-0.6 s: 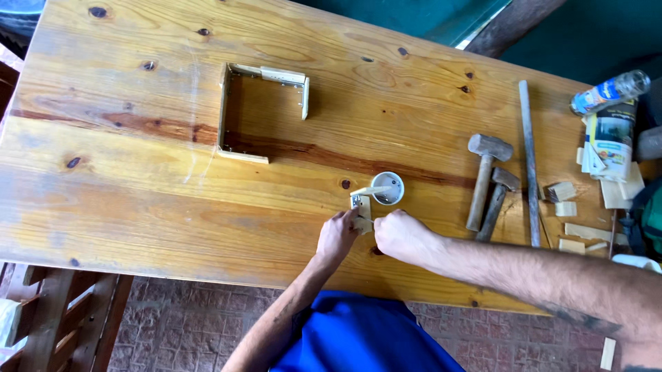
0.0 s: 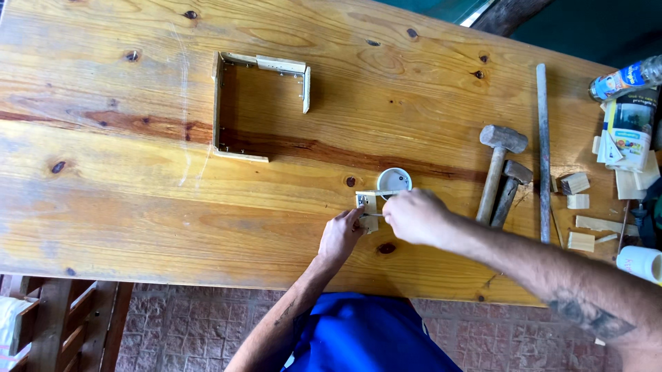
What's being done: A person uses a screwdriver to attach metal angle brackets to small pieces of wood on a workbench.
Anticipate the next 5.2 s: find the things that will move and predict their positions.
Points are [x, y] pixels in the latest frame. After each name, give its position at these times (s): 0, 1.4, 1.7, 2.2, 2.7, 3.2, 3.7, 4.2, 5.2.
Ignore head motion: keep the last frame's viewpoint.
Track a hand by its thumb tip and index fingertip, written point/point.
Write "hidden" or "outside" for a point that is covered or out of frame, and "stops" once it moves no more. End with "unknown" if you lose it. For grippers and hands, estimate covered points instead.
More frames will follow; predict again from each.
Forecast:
L-shaped wood piece with metal bracket: [366, 205] [367, 205] [367, 203] [367, 203] [366, 203] [367, 203] [365, 207] [342, 217] [343, 197]
screwdriver with dark handle: [384, 215] [381, 219] [381, 214] [377, 220] [386, 217] [385, 212] [408, 236] [438, 243] [416, 227]
left hand: [363, 231]/[363, 208] [364, 232]/[363, 210] [364, 231]/[362, 209] [364, 231]/[362, 209] [363, 230]/[363, 208] [365, 231]/[363, 210] [364, 236]/[362, 216] [341, 248]/[338, 226] [321, 229]/[315, 212]
right hand: [388, 220]/[396, 224] [400, 227]/[401, 232] [387, 219]/[391, 218] [400, 223]/[391, 224] [405, 223]/[401, 227] [391, 214]/[399, 220] [421, 252]/[413, 237] [447, 263]/[448, 253] [343, 199]/[349, 197]

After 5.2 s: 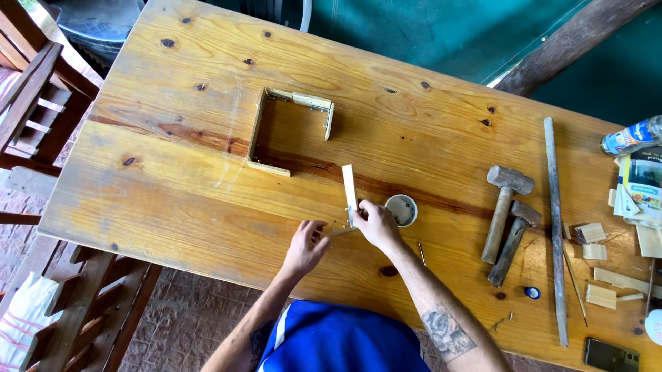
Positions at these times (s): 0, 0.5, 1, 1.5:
L-shaped wood piece with metal bracket: [351, 212] [347, 206] [332, 178] [326, 174]
left hand: [328, 238]/[325, 224] [313, 216]/[313, 209] [286, 192]/[284, 175] [283, 191]/[279, 166]
right hand: [351, 212]/[357, 213] [341, 236]/[340, 211] [327, 189]/[331, 182] [319, 191]/[323, 181]

